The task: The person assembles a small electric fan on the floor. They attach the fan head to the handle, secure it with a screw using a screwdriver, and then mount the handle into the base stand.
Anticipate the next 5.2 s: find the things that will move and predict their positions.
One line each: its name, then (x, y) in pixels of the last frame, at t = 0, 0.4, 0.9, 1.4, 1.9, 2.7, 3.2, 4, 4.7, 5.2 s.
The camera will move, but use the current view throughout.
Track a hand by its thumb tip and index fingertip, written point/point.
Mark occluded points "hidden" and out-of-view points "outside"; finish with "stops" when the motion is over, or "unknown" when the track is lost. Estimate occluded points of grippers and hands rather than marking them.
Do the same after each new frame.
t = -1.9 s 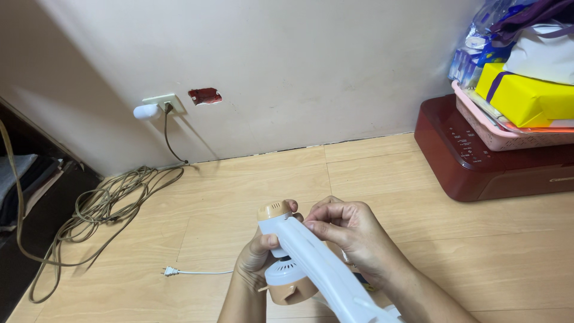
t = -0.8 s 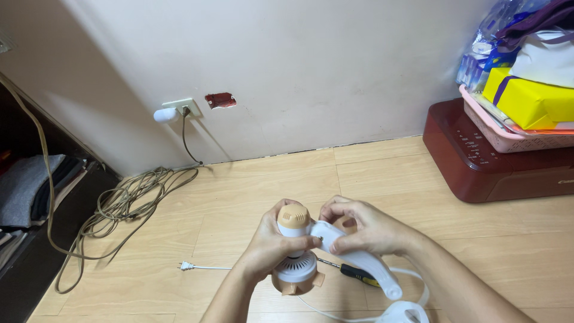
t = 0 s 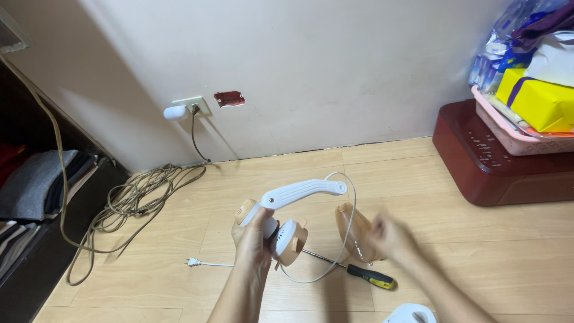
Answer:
white and tan fan head with handle: (276, 208) (256, 199) (205, 183) (210, 186) (209, 186) (212, 189) (214, 191) (213, 191) (216, 193) (217, 194)
black and yellow screwdriver: (352, 269) (350, 256) hidden outside outside outside outside outside outside outside
left hand: (271, 209)/(260, 207) (251, 200)/(241, 198) (200, 188)/(186, 184) (208, 188)/(190, 183) (209, 189)/(187, 182) (212, 192)/(194, 184) (213, 194)/(195, 186) (211, 196)/(193, 186) (214, 197)/(197, 188) (215, 198)/(197, 188)
right hand: (367, 234)/(374, 227) (377, 270)/(381, 259) (290, 195)/(297, 168) (274, 223)/(265, 203) (266, 218)/(263, 196) (261, 232)/(273, 196) (259, 223)/(263, 203) (273, 202)/(279, 196) (268, 224)/(269, 202) (272, 223)/(273, 206)

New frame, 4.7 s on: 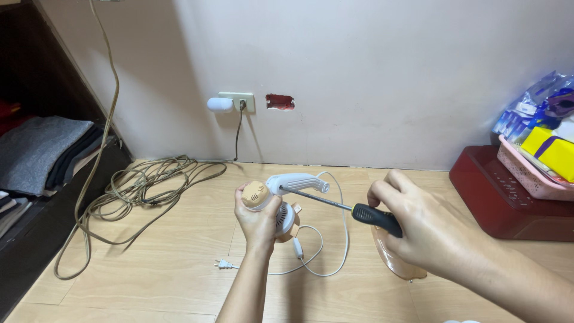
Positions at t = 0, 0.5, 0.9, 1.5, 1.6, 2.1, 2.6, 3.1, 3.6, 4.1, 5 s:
white and tan fan head with handle: (278, 192) (279, 194) (277, 193) (280, 196) (279, 195) (281, 197) (282, 197) (280, 199) (283, 200) (286, 201) (291, 212)
black and yellow screwdriver: (358, 212) (356, 215) (356, 221) (350, 229) (353, 225) (359, 225) (352, 231) (357, 219) (361, 223) (366, 218) (370, 234)
left hand: (277, 196)/(256, 184) (278, 197)/(255, 184) (277, 197)/(255, 184) (278, 200)/(257, 186) (278, 199)/(256, 186) (278, 201)/(257, 186) (280, 201)/(259, 186) (277, 203)/(259, 189) (283, 205)/(263, 190) (285, 204)/(265, 190) (291, 216)/(275, 198)
right hand: (377, 228)/(377, 208) (382, 227)/(380, 212) (369, 225)/(377, 224) (367, 264)/(368, 231) (377, 240)/(359, 223) (372, 249)/(371, 220) (361, 263)/(365, 230) (367, 217)/(362, 216) (369, 237)/(370, 228) (401, 235)/(377, 212) (369, 236)/(374, 249)

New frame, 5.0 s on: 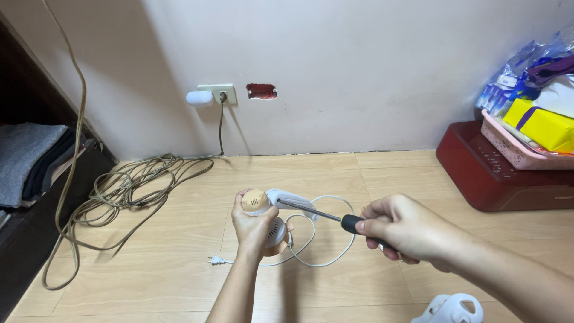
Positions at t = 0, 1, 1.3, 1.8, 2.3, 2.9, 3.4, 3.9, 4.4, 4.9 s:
white and tan fan head with handle: (275, 205) (287, 199) (294, 198) (315, 205) (314, 221) (303, 186) (300, 177) stops
black and yellow screwdriver: (347, 223) (362, 274) (351, 259) stops
left hand: (276, 209)/(259, 192) (263, 185)/(269, 191) (278, 183)/(277, 185) (304, 189)/(292, 182) (319, 207)/(310, 186) (308, 196)/(306, 182) (286, 192)/(303, 173) (288, 190)/(307, 171) (291, 190)/(311, 172) (284, 186)/(313, 175)
right hand: (350, 224)/(356, 236) (368, 294)/(375, 268) (357, 234)/(365, 222) (329, 214)/(332, 198) (342, 232)/(337, 211) (307, 228)/(317, 204) (291, 242)/(298, 222) (293, 240)/(299, 223) (295, 241)/(301, 224) (299, 243)/(304, 223)

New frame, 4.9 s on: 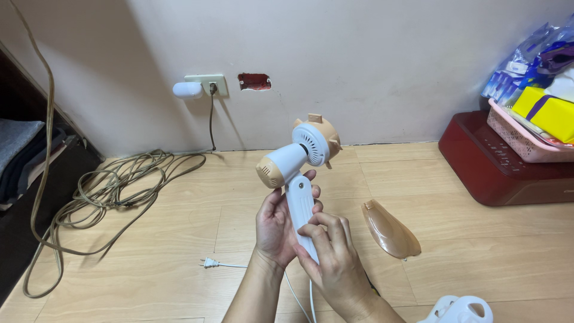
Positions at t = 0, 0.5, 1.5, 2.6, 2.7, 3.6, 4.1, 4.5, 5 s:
white and tan fan head with handle: (300, 181) (315, 178) (289, 184) (290, 137) (288, 141) (284, 160) (273, 152) (271, 155) (274, 158)
black and yellow screwdriver: (370, 282) (370, 282) (360, 277) (554, 57) (572, 35) hidden hidden hidden hidden
left hand: (280, 188)/(313, 175) (311, 187)/(318, 182) (286, 190)/(289, 185) (307, 153)/(287, 134) (303, 153)/(282, 138) (295, 168)/(283, 163) (289, 164)/(276, 158) (289, 168)/(276, 159) (290, 170)/(276, 159)
right hand: (298, 251)/(304, 229) (337, 212)/(333, 204) (360, 294)/(370, 278) (477, 158)/(444, 124) (486, 153)/(446, 122) (403, 149)/(416, 135) (426, 164)/(408, 120) (427, 178)/(397, 127) (424, 162)/(400, 142)

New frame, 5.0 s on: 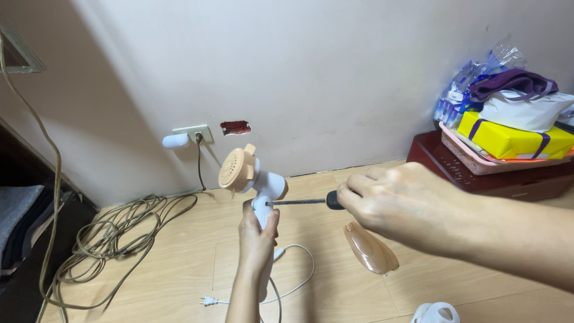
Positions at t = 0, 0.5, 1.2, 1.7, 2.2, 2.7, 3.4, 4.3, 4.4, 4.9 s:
white and tan fan head with handle: (263, 201) (263, 207) (261, 211) (262, 212) (242, 211) (251, 206) (284, 190) (282, 190) (280, 190) (282, 199)
black and yellow screwdriver: (332, 200) (332, 211) (332, 214) (335, 215) (363, 176) (348, 171) (308, 217) (317, 219) (316, 222) (310, 288)
left hand: (276, 211)/(265, 201) (277, 212)/(259, 192) (273, 217)/(256, 194) (273, 218)/(253, 194) (263, 215)/(247, 194) (268, 211)/(261, 196) (302, 201)/(288, 192) (281, 194)/(278, 186) (280, 195)/(277, 185) (298, 213)/(280, 195)
right hand: (369, 209)/(351, 196) (365, 220)/(342, 188) (364, 225)/(343, 199) (351, 225)/(347, 211) (382, 189)/(379, 162) (366, 182)/(372, 175) (304, 245)/(316, 236) (323, 241)/(331, 231) (321, 243)/(330, 235) (343, 300)/(347, 293)

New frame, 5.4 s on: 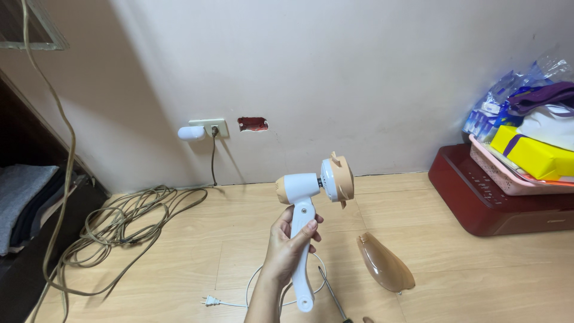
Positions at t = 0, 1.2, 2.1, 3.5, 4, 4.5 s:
white and tan fan head with handle: (303, 210) (335, 212) (337, 213) (264, 198) (266, 189) (265, 190)
black and yellow screwdriver: (339, 307) (339, 307) (339, 307) (348, 248) (325, 210) (324, 216)
left hand: (317, 222)/(313, 211) (345, 227)/(341, 211) (350, 229)/(336, 206) (254, 198)/(267, 188) (257, 192)/(266, 183) (257, 192)/(263, 178)
right hand: (353, 299)/(355, 290) (328, 199)/(343, 189) (331, 187)/(347, 184) (374, 261)/(365, 233) (359, 216)/(317, 182) (356, 213)/(314, 185)

